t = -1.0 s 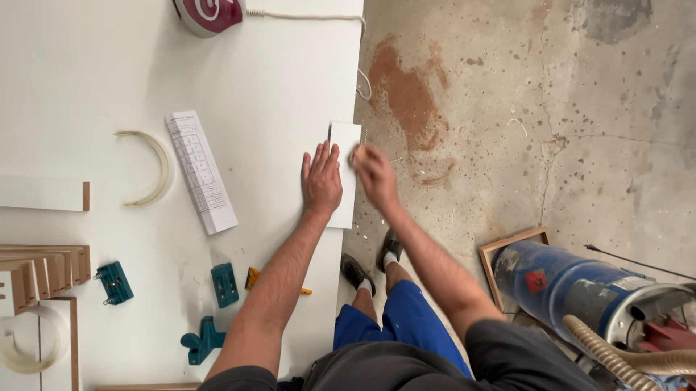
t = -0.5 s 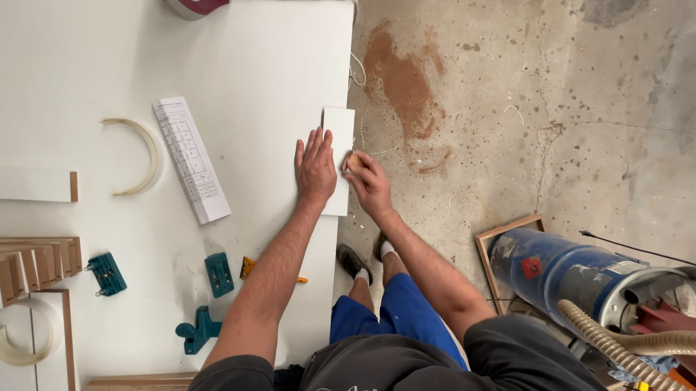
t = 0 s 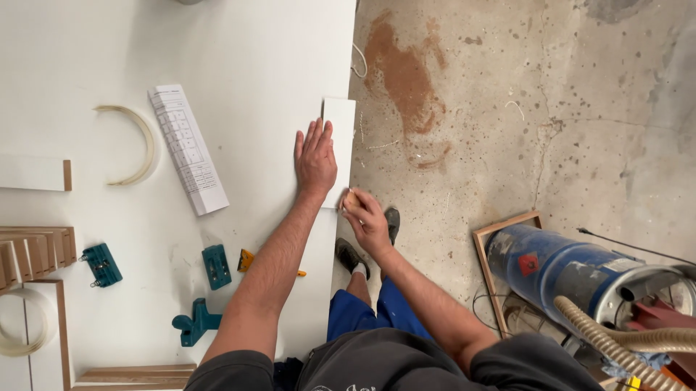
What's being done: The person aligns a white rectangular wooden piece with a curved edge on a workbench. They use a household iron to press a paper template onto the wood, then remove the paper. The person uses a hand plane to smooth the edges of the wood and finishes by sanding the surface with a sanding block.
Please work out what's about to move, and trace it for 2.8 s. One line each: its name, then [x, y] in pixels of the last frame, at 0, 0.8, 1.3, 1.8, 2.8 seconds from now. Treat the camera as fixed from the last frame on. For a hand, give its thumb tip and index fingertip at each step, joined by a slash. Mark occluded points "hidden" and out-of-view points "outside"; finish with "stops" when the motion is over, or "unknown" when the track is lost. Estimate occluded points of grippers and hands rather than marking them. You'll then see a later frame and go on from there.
small wooden sanding block: [350, 200] [350, 164] [351, 149] [353, 96] [323, 246]
right hand: [343, 213]/[344, 202] [342, 174]/[341, 165] [346, 161]/[347, 151] [348, 108]/[350, 96] [318, 260]/[317, 255]

